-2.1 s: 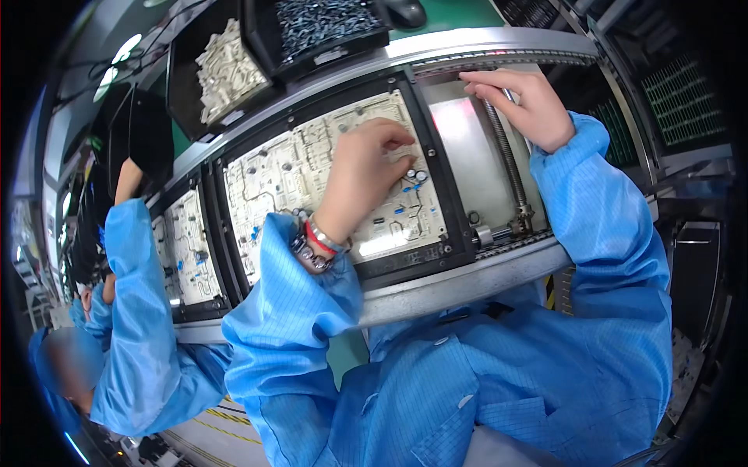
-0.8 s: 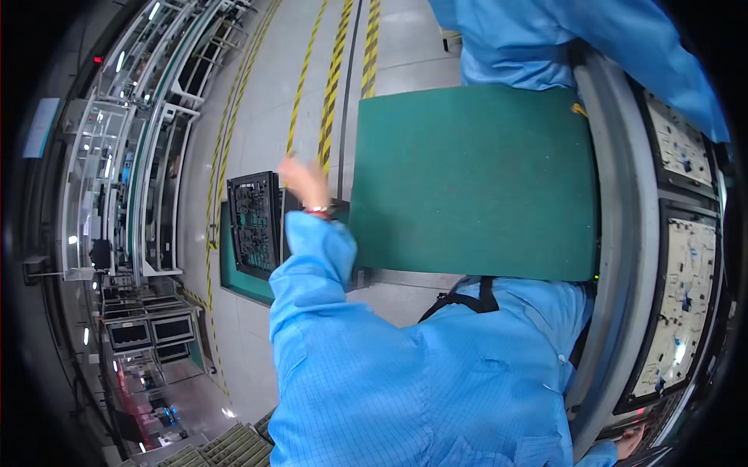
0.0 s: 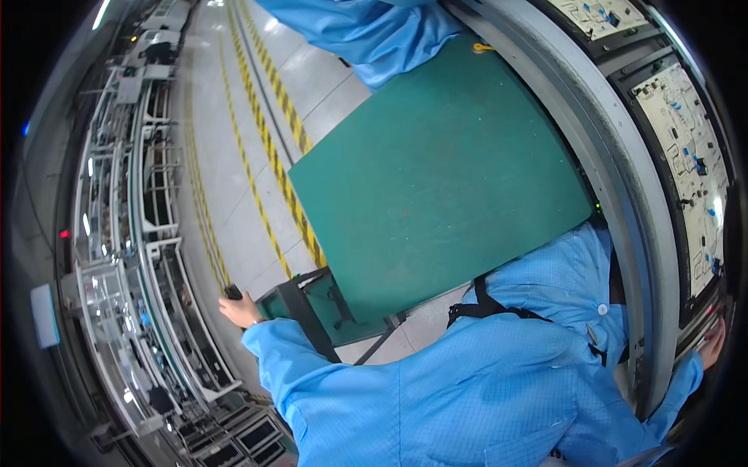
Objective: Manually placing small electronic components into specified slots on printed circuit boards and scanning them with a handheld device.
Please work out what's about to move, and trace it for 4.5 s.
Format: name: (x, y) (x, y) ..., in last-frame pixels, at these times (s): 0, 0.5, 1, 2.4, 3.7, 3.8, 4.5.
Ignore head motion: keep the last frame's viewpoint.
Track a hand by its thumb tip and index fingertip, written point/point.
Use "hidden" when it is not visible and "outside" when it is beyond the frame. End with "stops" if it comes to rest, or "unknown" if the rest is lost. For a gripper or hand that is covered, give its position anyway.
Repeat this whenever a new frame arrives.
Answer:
black PCB carrier tray: (234, 294) (394, 181) (461, 210) (697, 369) (689, 342) stops
black PCB carrier tray: (230, 294) (373, 180) (455, 221) hidden hidden hidden hidden
left hand: (241, 292)/(225, 297) (395, 239)/(378, 218) (442, 175)/(434, 157) unknown

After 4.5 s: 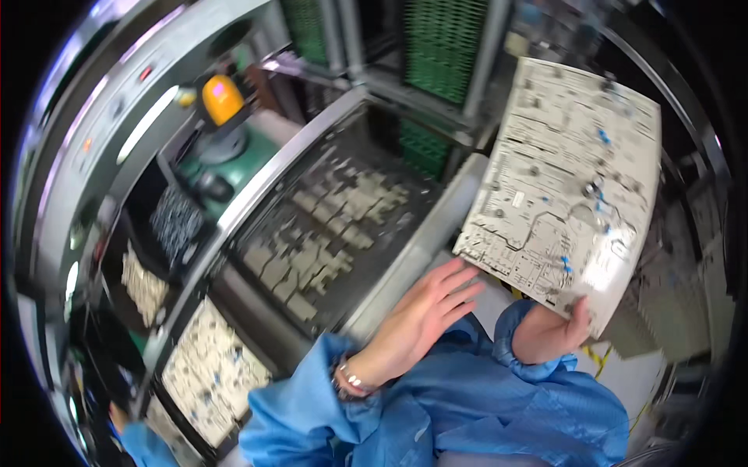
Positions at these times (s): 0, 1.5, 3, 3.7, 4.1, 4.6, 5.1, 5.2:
black PCB carrier tray: (327, 228) (338, 227) (322, 243) (313, 250) stops
cream printed circuit board: (567, 193) (339, 222) (320, 240) (310, 247) stops
left hand: (437, 281)/(452, 261) (249, 318)/(234, 292) (307, 333)/(289, 313) (248, 273)/(228, 263) (249, 276)/(239, 261) (283, 305)/(234, 278) (255, 294)/(218, 266) (199, 273)/(181, 254)
right hand: (583, 301)/(595, 271) (404, 178)/(398, 153) (427, 204)/(407, 199) (299, 192)/(283, 183) (282, 205)/(283, 199) (336, 147)/(331, 139) (298, 161)/(293, 156) (254, 189)/(239, 185)

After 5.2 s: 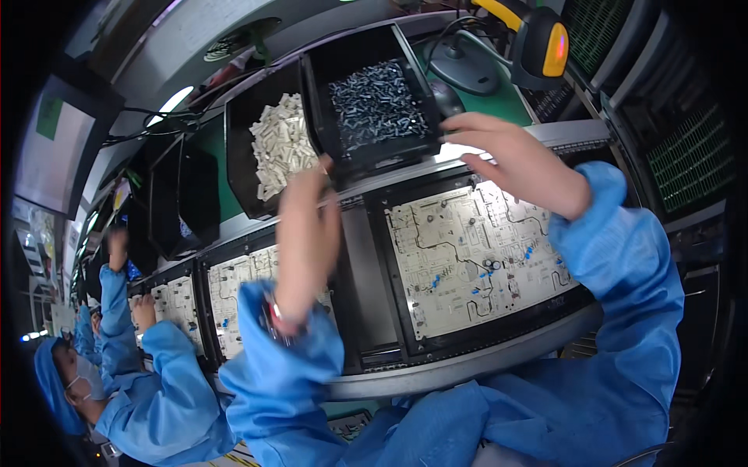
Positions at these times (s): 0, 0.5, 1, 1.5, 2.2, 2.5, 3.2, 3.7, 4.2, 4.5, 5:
small white connector: hidden hidden (372, 223) (394, 266) (404, 253) (408, 249) (473, 243) (469, 242) (475, 240) stops
small dark capacitor: hidden hidden hidden (419, 216) (450, 300) (448, 304) hidden hidden (454, 302) stops
small dark capacitor: hidden hidden hidden hidden hidden hidden hidden hidden hidden (391, 77) (538, 218)
left hand: (335, 201)/(324, 165) (295, 160)/(295, 157) (364, 221)/(367, 204) (394, 278)/(396, 253) (396, 263)/(402, 240) (400, 262)/(406, 238) (475, 252)/(481, 231) (465, 255)/(475, 232) (464, 240)/(469, 220) (310, 151)/(307, 144) (304, 135)/(302, 129)
right hand: (469, 158)/(453, 140) (383, 130)/(382, 130) (388, 119)/(385, 119) (434, 216)/(426, 207) (466, 301)/(455, 298) (466, 304)/(453, 300) (427, 99)/(422, 93) (382, 73)/(383, 71) (403, 110)/(404, 109) (402, 88)/(405, 89) (546, 221)/(539, 211)

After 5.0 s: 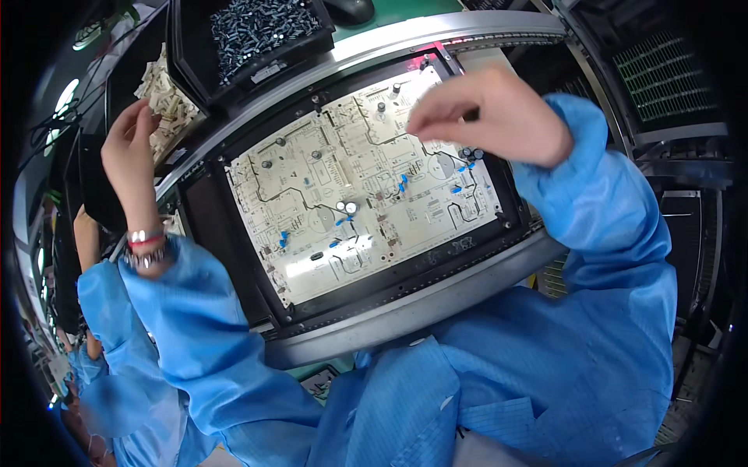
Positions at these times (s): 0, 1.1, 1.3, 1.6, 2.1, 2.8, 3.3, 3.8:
cream printed circuit board: hidden hidden hidden hidden hidden (701, 338) (701, 338) (689, 390)
small white connector: (153, 111) (323, 146) (326, 141) (359, 135) (437, 127) hidden hidden hidden
small dark capacitor: (413, 131) (433, 201) (431, 203) (428, 201) (420, 207) hidden hidden hidden
left hand: (149, 106)/(152, 100) (301, 157)/(307, 133) (311, 157)/(310, 129) (358, 152)/(348, 118) (438, 144)/(438, 115) (444, 141)/(435, 122) (497, 182)/(473, 167) (459, 179)/(423, 171)
right hand: (426, 134)/(413, 121) (446, 205)/(442, 196) (444, 206)/(439, 198) (444, 208)/(434, 197) (524, 94)/(519, 76) (650, 181)/(657, 173) (654, 393)/(659, 404) (660, 386)/(660, 402)

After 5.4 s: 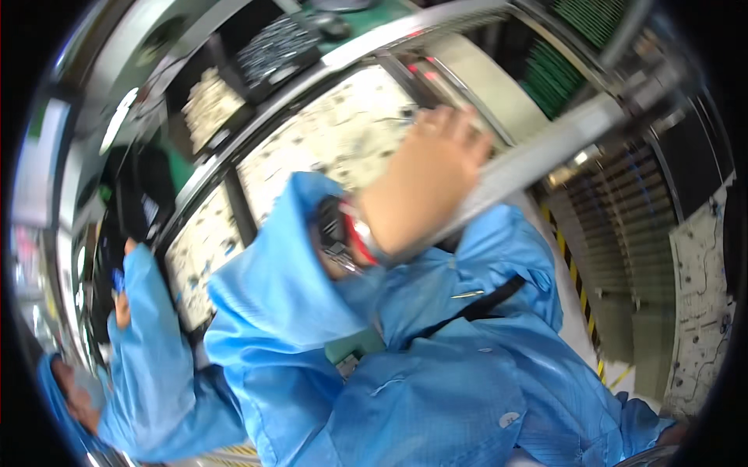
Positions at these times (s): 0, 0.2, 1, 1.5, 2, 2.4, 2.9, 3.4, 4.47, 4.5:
black PCB carrier tray: (348, 365) (350, 374) (356, 399) (351, 404) (387, 230) (463, 150) (402, 184) (402, 184) (435, 187) (434, 189)
cream printed circuit board: hidden (635, 149) (486, 71) (490, 57) (541, 63) (562, 32) (450, 21) (478, 180) (453, 200) (450, 202)
left hand: (473, 174)/(487, 135) (427, 237)/(446, 188) (316, 414)/(312, 421) (293, 420)/(283, 425) (325, 228)/(276, 208) (437, 76)/(411, 72) (358, 45)/(328, 22) (413, 192)/(415, 144) (353, 251)/(287, 249) (351, 252)/(286, 252)

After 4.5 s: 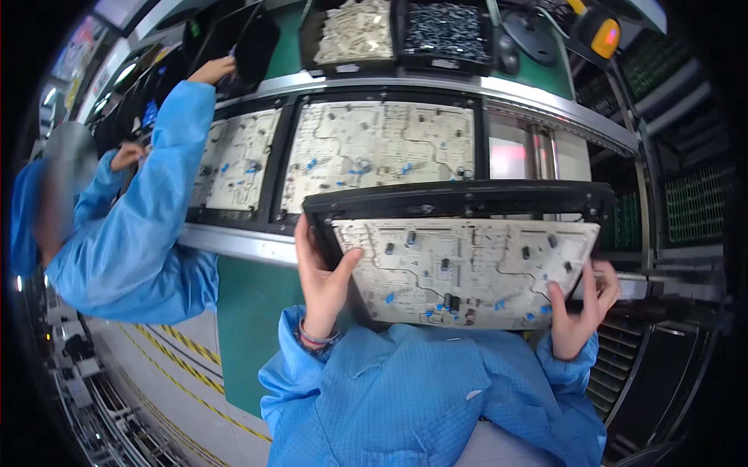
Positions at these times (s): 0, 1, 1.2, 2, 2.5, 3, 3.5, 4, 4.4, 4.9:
black PCB carrier tray: (459, 257) (562, 202) (557, 201) (542, 195) stops
cream printed circuit board: (463, 273) (560, 199) (555, 200) (545, 192) stops
left hand: (359, 250)/(307, 211) (500, 139)/(482, 98) (499, 143)/(483, 102) (518, 242)/(543, 212) (506, 253)/(526, 220) (510, 220)/(536, 211) (491, 131)/(505, 106) (490, 136)/(501, 116) stops
right hand: (558, 285)/(592, 253) (623, 202)/(619, 188) (618, 200)/(615, 186) (620, 230)/(627, 203) (583, 263)/(583, 249) (621, 260)/(624, 232) (632, 234)/(630, 221) (569, 135)/(574, 131) (566, 132)/(572, 133) (608, 146)/(610, 138)

